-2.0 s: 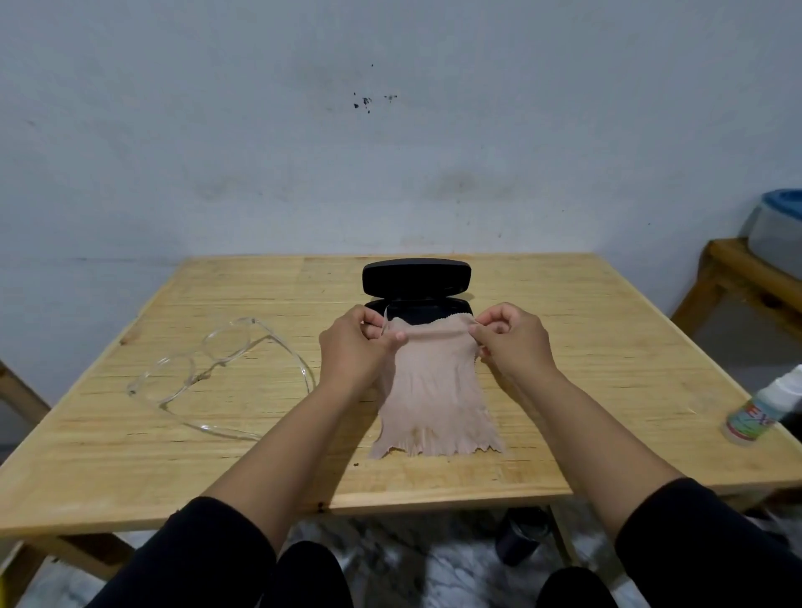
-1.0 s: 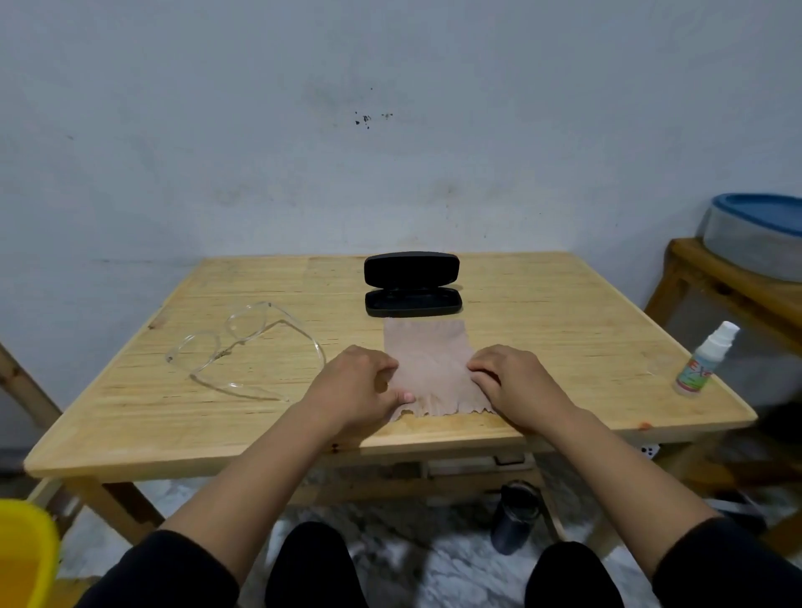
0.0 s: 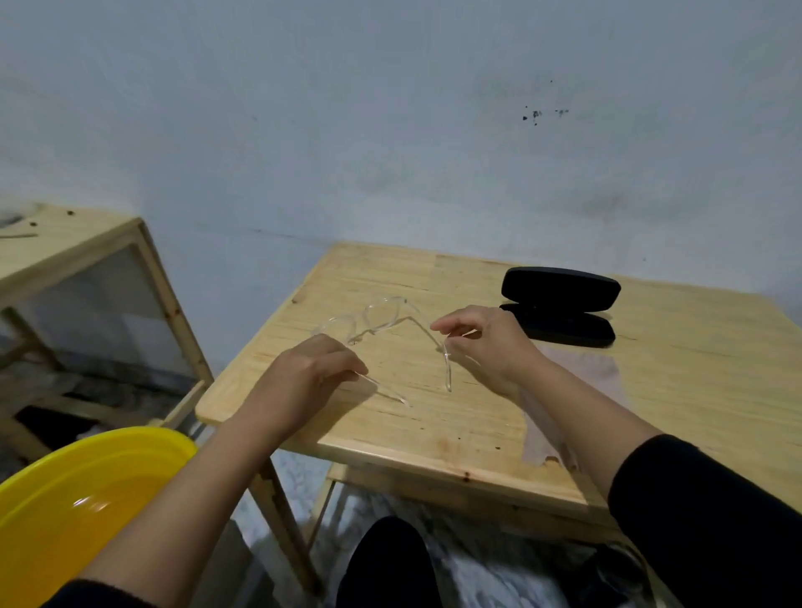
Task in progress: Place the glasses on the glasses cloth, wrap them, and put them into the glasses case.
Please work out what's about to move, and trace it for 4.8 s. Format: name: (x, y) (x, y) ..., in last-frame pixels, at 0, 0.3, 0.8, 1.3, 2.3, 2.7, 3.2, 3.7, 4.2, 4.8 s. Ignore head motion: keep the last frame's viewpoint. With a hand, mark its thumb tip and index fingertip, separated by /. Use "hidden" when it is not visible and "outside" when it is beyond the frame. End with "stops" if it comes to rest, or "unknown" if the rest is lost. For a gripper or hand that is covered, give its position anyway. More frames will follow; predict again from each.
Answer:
pinkish-beige glasses cloth: (584, 382) (584, 382) (584, 382) (584, 382) (584, 382) (582, 411) (581, 394) (570, 380) (574, 381) (565, 383)
clear-framed glasses: (363, 322) (364, 318) (467, 352) (574, 391) (561, 385) stops
left hand: (354, 378)/(363, 375) (344, 351)/(358, 349) (431, 293)/(438, 285) (552, 327)/(563, 324) (539, 339)/(540, 314) (539, 457)/(544, 429) (539, 403)/(537, 408) (540, 364)/(537, 360) (505, 332)/(508, 337) (526, 339)/(526, 344)
right hand: (447, 344)/(432, 328) (439, 331)/(431, 325) (557, 291)/(547, 282) (697, 343)/(692, 333) (693, 369)/(689, 346) (645, 480)/(635, 445) (652, 417)/(652, 423) (629, 391)/(621, 374) (669, 372)/(662, 367) (607, 363)/(608, 363)

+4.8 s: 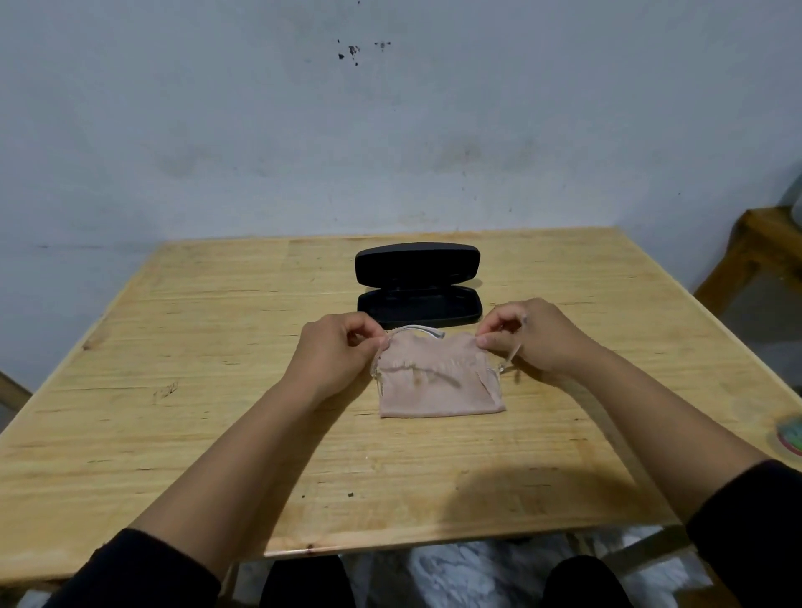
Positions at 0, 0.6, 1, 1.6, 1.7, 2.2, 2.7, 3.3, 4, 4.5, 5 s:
pinkish-beige glasses cloth: (437, 375) (440, 396) (442, 396) (442, 396) (442, 396) (446, 400) (436, 315) (421, 301) stops
clear-framed glasses: (437, 369) (437, 369) (441, 374) (441, 373) (441, 375) (445, 377) (435, 293) (421, 286) stops
left hand: (387, 337)/(387, 342) (388, 339)/(404, 359) (380, 375)/(385, 369) (384, 366)/(390, 365) (396, 372)/(405, 371) (410, 388)/(413, 377) (394, 297)/(399, 286) (384, 285)/(391, 277) (382, 310)/(358, 276) (380, 323)/(363, 286) (381, 323)/(352, 281)
right hand: (477, 342)/(478, 342) (486, 316)/(478, 359) (522, 362)/(517, 352) (485, 375)/(479, 368) (484, 376)/(477, 369) (482, 390)/(478, 368) (471, 297)/(467, 290) (452, 283)/(448, 278) (470, 294)/(473, 279) (468, 281)/(478, 257) (471, 254)/(472, 253)

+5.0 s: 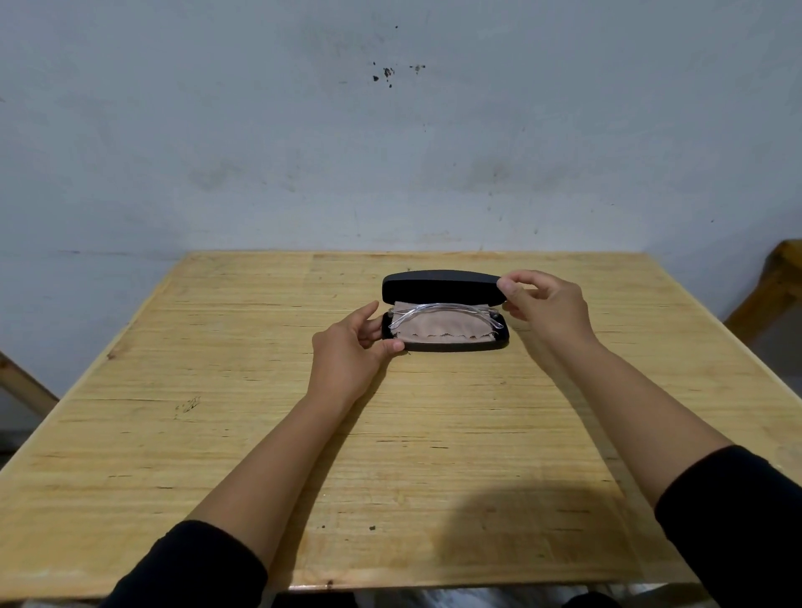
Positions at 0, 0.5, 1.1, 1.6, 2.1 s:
black glasses case: (445, 310) (442, 323) (438, 276) (423, 253) (423, 253)
left hand: (404, 345)/(376, 300) (400, 345)/(381, 300) (392, 289)/(385, 259) (386, 260)/(378, 238) (385, 261)/(378, 237)
right hand: (499, 279)/(500, 277) (499, 326)/(503, 305) (486, 287)/(494, 265) (460, 262)/(469, 245) (460, 267)/(467, 241)

